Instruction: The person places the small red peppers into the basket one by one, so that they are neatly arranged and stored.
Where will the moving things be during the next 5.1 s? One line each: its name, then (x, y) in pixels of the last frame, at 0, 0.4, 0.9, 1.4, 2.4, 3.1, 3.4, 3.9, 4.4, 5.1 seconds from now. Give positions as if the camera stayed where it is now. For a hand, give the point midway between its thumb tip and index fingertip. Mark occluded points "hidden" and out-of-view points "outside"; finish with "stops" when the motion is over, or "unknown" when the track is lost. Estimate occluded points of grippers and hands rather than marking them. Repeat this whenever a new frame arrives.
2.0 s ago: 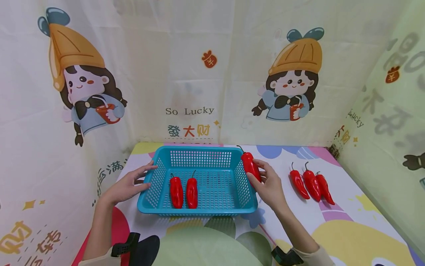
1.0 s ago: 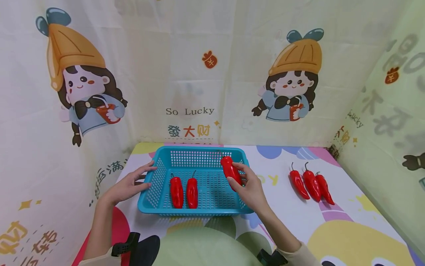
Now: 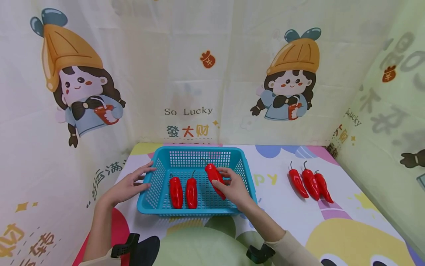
small red pepper: (215, 180) (212, 183) (210, 185) (208, 187) (204, 193) stops
right hand: (215, 177) (210, 180) (208, 182) (208, 183) (206, 183) (214, 174) (217, 172) (226, 167) (238, 164) (255, 161)

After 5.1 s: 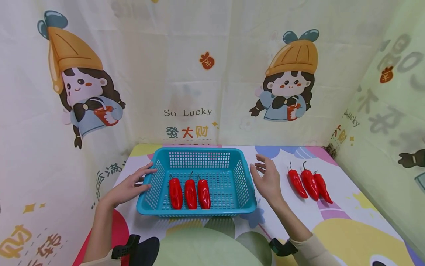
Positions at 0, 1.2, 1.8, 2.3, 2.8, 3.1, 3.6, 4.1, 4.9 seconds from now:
small red pepper: (297, 184) (297, 184) (297, 184) (297, 184) (297, 184) (297, 184) (297, 184) (291, 178) (291, 178)
right hand: (254, 162) (272, 166) (277, 168) (281, 169) (287, 171) (290, 173) (295, 176) (296, 178) (295, 179)

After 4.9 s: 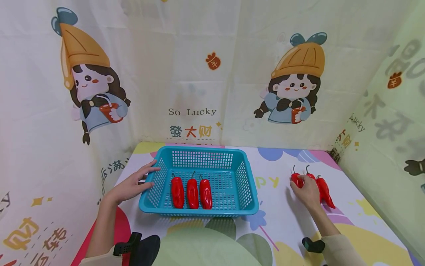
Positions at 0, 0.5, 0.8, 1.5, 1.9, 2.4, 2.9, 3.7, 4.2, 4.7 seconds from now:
small red pepper: (298, 181) (297, 182) (296, 183) (296, 182) (296, 182) (295, 181) (290, 178) (282, 176) (276, 176) (271, 177)
right hand: (297, 183) (296, 184) (296, 184) (296, 184) (297, 182) (295, 180) (291, 176) (282, 171) (276, 170) (271, 171)

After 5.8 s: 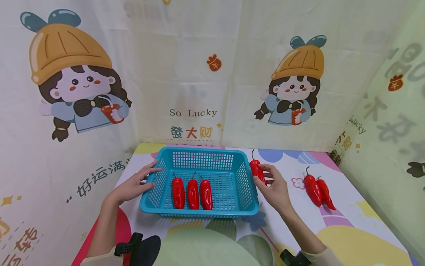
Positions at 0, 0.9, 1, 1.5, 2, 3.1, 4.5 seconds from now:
small red pepper: (258, 173) (242, 174) (240, 174) (234, 177) (227, 180) (219, 186) (214, 194)
right hand: (258, 174) (241, 175) (240, 176) (233, 178) (225, 180) (217, 186) (216, 188)

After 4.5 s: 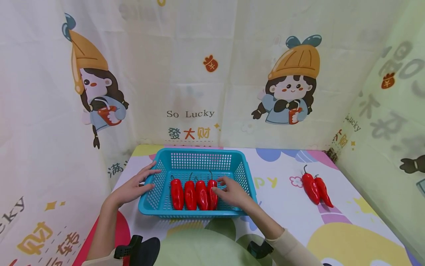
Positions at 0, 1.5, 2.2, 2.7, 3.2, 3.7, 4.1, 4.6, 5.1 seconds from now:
right hand: (215, 189) (233, 167) (246, 162) (253, 163) (259, 166) (266, 169) (271, 171) (276, 172) (282, 173)

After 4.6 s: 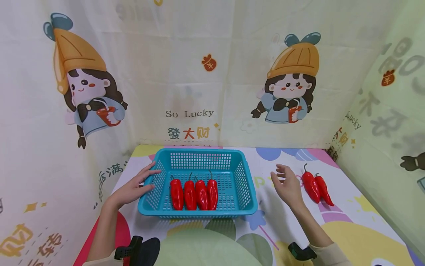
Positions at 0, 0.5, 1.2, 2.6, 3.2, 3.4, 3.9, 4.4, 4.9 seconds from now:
small red pepper: (322, 189) (322, 189) (322, 189) (322, 189) hidden hidden hidden (335, 194) (332, 193)
right hand: (275, 171) (282, 172) (292, 173) (305, 176) (311, 179) (311, 179) (311, 180) (309, 182) (308, 184)

